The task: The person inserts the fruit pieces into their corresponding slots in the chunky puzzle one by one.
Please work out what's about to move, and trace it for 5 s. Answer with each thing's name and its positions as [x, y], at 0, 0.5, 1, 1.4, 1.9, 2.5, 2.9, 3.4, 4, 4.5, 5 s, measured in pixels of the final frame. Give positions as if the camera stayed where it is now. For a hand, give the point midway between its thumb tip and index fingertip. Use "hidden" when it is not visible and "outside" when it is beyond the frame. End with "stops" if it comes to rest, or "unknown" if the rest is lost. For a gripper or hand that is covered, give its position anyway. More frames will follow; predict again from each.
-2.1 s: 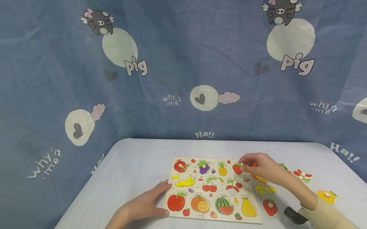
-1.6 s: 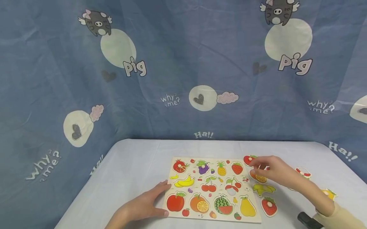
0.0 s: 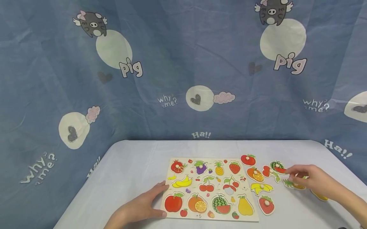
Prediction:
pineapple puzzle piece: [296, 184] [296, 184] [296, 184] [295, 185] [293, 186] [288, 183] [283, 182] [277, 180] [269, 177] [261, 175] [254, 172]
right hand: [279, 177] [285, 182] [287, 184] [288, 186] [287, 186] [282, 183] [277, 183] [270, 179] [262, 177] [254, 174] [247, 172]

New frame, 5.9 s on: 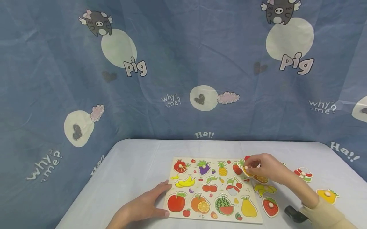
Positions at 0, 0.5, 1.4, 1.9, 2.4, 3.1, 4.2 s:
pineapple puzzle piece: [246, 169] [238, 167] [229, 166] [225, 167] stops
right hand: [239, 169] [232, 166] [222, 165] [218, 166] [216, 167] [215, 168] [225, 164]

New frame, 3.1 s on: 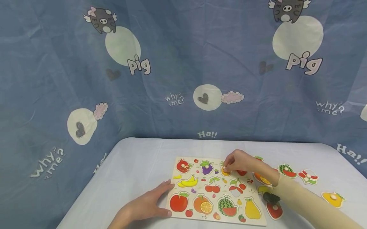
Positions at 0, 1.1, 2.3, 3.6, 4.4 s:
right hand: [218, 169] [228, 165] [252, 183] [267, 205] [268, 207]

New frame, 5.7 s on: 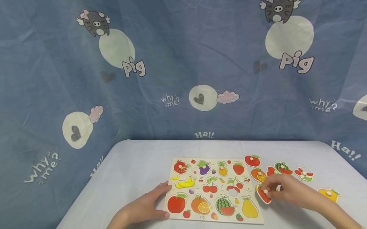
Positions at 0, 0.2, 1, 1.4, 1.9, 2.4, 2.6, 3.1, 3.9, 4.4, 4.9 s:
strawberry puzzle piece: [264, 194] [261, 190] [252, 177] [249, 172] [245, 167] [241, 166] [240, 167] stops
right hand: [258, 193] [256, 189] [246, 176] [242, 170] [238, 166] [235, 165] [234, 165] [232, 167] [231, 168] [232, 168] [233, 165]

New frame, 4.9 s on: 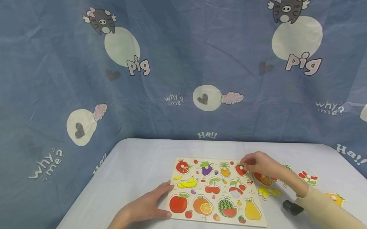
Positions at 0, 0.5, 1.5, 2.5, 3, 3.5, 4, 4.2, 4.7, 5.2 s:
banana puzzle piece: [268, 192] [268, 192] [268, 192] [268, 192] [268, 192] [268, 191] [267, 190] [265, 191] [260, 190] [253, 188]
right hand: [236, 166] [242, 166] [254, 183] [261, 191] [261, 191] [264, 192] [261, 191] [260, 191] [254, 190] [248, 188]

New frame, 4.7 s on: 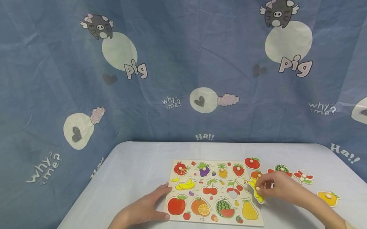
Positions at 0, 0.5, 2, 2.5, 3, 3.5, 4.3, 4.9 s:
banana puzzle piece: [256, 190] [250, 187] [229, 182] [224, 181] [217, 180] [209, 178] [199, 178] [192, 179]
right hand: [251, 190] [245, 188] [226, 181] [220, 181] [213, 180] [205, 178] [196, 177] [189, 178]

